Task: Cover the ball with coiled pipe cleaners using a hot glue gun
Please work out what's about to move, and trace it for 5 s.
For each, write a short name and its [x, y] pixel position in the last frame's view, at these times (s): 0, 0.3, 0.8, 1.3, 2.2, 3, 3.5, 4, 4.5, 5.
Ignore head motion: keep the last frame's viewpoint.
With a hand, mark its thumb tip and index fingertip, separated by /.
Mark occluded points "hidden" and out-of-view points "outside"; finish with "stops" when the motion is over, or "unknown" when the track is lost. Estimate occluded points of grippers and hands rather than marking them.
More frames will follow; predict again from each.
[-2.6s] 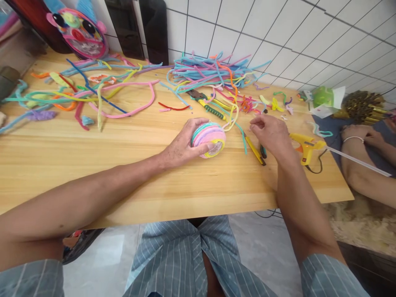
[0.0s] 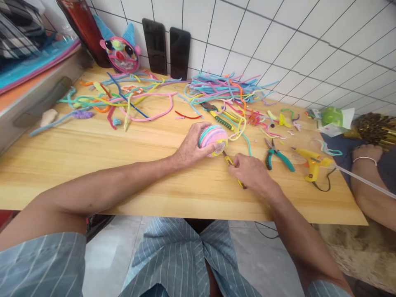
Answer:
yellow utility knife: [235, 171] [252, 142] [236, 159] [234, 159] stops
right hand: [234, 165]/[235, 167] [246, 150]/[248, 143] [235, 163]/[225, 152] [234, 162]/[223, 151] [232, 158]/[224, 143] [232, 159]/[223, 148] stops

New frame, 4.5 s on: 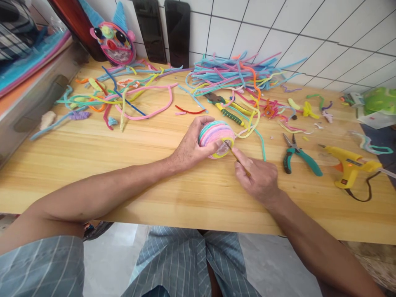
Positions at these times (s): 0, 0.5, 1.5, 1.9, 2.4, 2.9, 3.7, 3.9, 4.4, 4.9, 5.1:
ball wrapped in pastel pipe cleaners: [217, 139] [218, 140] [215, 129] [218, 133] [217, 136] [219, 140] [217, 138] [216, 144] [219, 150] stops
yellow utility knife: [239, 160] [240, 160] [267, 153] stops
left hand: [222, 143]/[212, 121] [222, 144]/[212, 121] [216, 119]/[211, 116] [221, 125]/[212, 118] [220, 121]/[213, 121] [221, 129]/[219, 127] [212, 129]/[214, 123] [213, 137]/[212, 127] [212, 147]/[219, 135] [214, 146]/[212, 136] [212, 147]/[212, 140]
right hand: [241, 163]/[227, 147] [241, 164]/[228, 148] [215, 135]/[225, 112] [218, 142]/[229, 116] [223, 142]/[229, 121] [215, 153]/[227, 121] [227, 133]/[221, 118] [225, 138]/[219, 123] [220, 151]/[224, 126] [217, 156]/[223, 129] [216, 156]/[224, 128]

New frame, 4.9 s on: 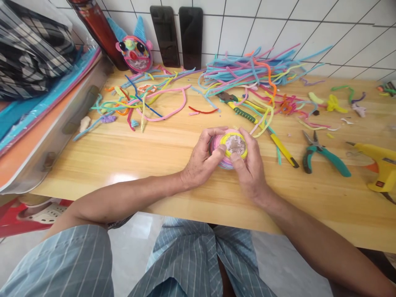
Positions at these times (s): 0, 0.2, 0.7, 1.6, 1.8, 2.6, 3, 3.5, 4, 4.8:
left hand: [227, 144]/[225, 134] [225, 145]/[226, 138] [225, 150]/[230, 140] [223, 148]/[231, 142] [222, 149]/[229, 138] [225, 153]/[229, 139] [225, 153]/[229, 139] [217, 149]/[230, 140] [235, 162]/[238, 132] [236, 157]/[239, 127]
right hand: [230, 154]/[237, 127] [230, 154]/[237, 127] [231, 154]/[237, 126] [231, 157]/[236, 129] [230, 157]/[236, 129] [233, 157]/[236, 128] [230, 158]/[233, 130] [223, 164]/[226, 130] [215, 167]/[232, 129] [220, 164]/[234, 132]

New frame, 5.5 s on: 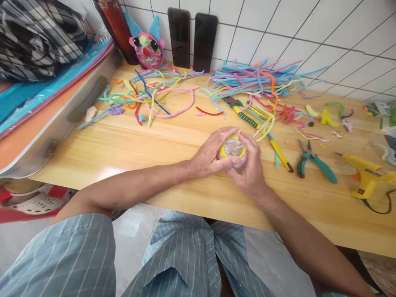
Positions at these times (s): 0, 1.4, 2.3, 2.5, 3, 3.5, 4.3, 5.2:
ball wrapped in pastel pipe cleaners: [233, 152] [235, 151] [235, 144] [234, 144] [235, 142] [236, 147] [232, 143] [227, 147]
left hand: [237, 164]/[242, 131] [231, 150]/[244, 131] [236, 159]/[231, 126] [240, 165]/[228, 125] [239, 150]/[228, 123] [224, 119]/[242, 143] [235, 159]/[231, 126] [234, 156]/[231, 132]
right hand: [222, 164]/[240, 135] [226, 162]/[239, 134] [243, 151]/[244, 131] [252, 149]/[243, 132] [246, 149]/[242, 126] [239, 166]/[243, 125] [229, 157]/[242, 129] [331, 149]/[328, 146]

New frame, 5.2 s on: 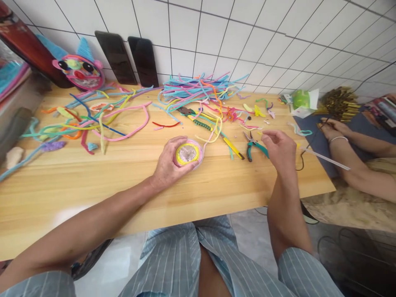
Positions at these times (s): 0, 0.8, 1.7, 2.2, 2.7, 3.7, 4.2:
short pale yellow pipe cleaner: [251, 128] hidden [244, 109] hidden hidden hidden hidden
left hand: [196, 161]/[187, 141] [198, 164]/[190, 141] [198, 166]/[190, 140] [198, 163]/[191, 141] [197, 164]/[192, 141] [187, 153]/[186, 139] [183, 154]/[185, 138]

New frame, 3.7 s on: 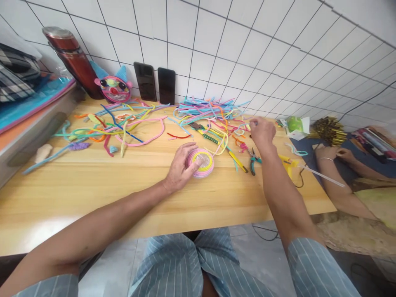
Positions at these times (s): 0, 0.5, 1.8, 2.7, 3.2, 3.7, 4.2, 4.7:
ball wrapped in pastel pipe cleaners: [200, 163] [202, 163] [204, 162] [213, 151] [205, 163] [202, 162] [204, 166] [206, 167]
thin red-orange pipe cleaner: [238, 138] [242, 135] [202, 135] [228, 130] [237, 132] [237, 132] [237, 132] hidden
left hand: [200, 161]/[199, 149] [197, 162]/[198, 148] [187, 134]/[189, 136] [204, 167]/[206, 153] [214, 178]/[209, 148] [210, 180]/[205, 148] [206, 181]/[205, 152] [208, 179]/[206, 152]
right hand: [253, 122]/[251, 120] [241, 136]/[240, 140] [212, 141]/[214, 142] [234, 127]/[231, 125] [210, 154]/[209, 147] [210, 155]/[208, 149] [250, 133]/[247, 135] [246, 139]/[247, 142]

